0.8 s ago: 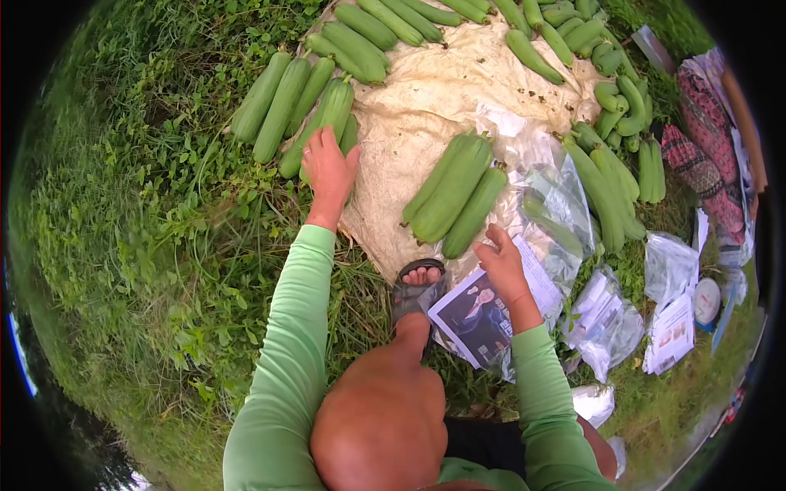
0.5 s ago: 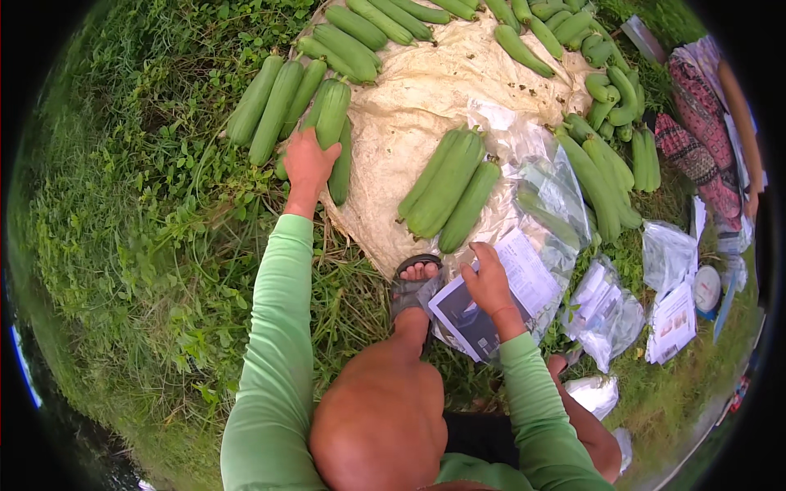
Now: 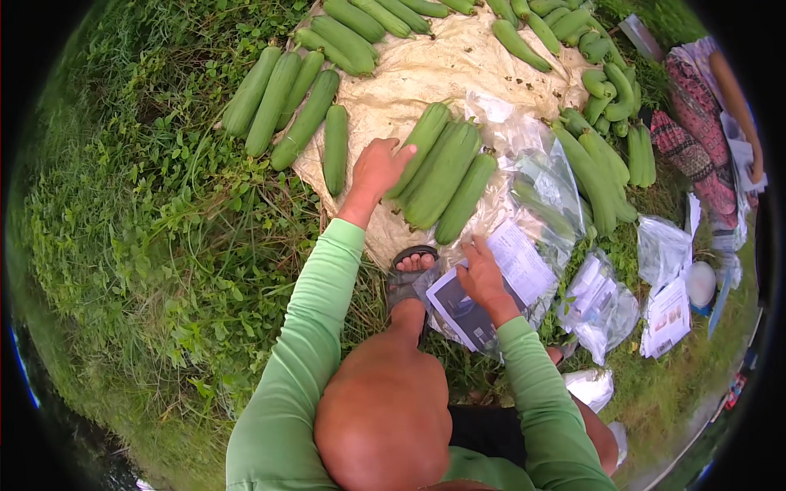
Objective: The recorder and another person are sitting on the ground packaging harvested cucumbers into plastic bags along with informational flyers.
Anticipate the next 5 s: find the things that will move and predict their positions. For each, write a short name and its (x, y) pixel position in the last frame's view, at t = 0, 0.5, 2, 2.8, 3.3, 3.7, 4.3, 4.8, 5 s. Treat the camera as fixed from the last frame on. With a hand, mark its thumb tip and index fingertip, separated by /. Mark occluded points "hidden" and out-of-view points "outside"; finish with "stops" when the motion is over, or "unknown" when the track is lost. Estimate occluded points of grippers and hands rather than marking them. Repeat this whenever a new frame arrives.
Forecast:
darker green cucumber: (335, 149) (328, 162) (534, 383) (529, 386) (528, 385) (532, 394) (530, 379) hidden hidden
printed paper flyer: (493, 286) (488, 291) (493, 306) (505, 301) (506, 297) (507, 300) (508, 288) stops
left hand: (412, 152)/(390, 139) (334, 158)/(316, 145) (481, 298)/(504, 277) (462, 328)/(468, 307) (456, 323)/(467, 307) (467, 312)/(471, 306) (475, 293)/(486, 273) (483, 289)/(477, 279) (481, 285)/(480, 274)
right hand: (460, 267)/(465, 244) (497, 306)/(500, 289) (473, 336)/(474, 330) (515, 322)/(513, 319) (509, 323)/(506, 317) (491, 326)/(495, 323) (500, 317)/(496, 312) (511, 291)/(508, 284) (487, 301)/(487, 295)

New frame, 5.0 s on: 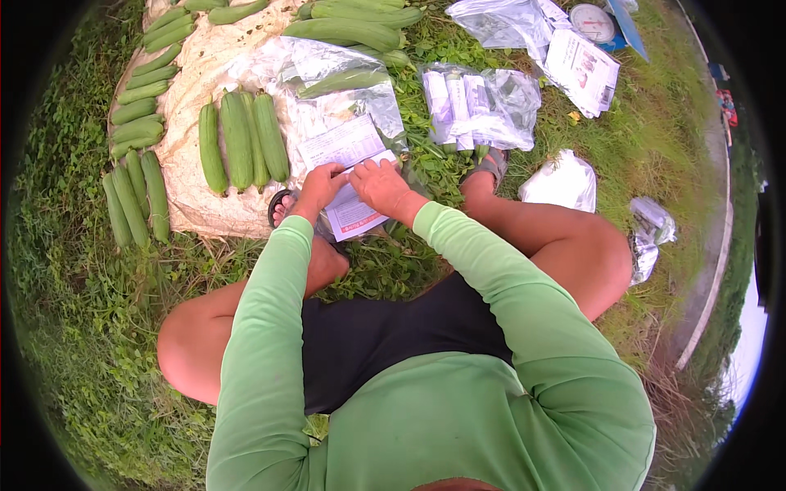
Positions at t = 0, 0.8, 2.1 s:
printed paper flyer: (352, 160) (402, 180) (478, 67)
left hand: (352, 179)/(348, 173) (424, 185)/(432, 161) (504, 73)/(522, 80)
right hand: (363, 186)/(360, 182) (426, 163)/(419, 145) (513, 136)/(530, 99)

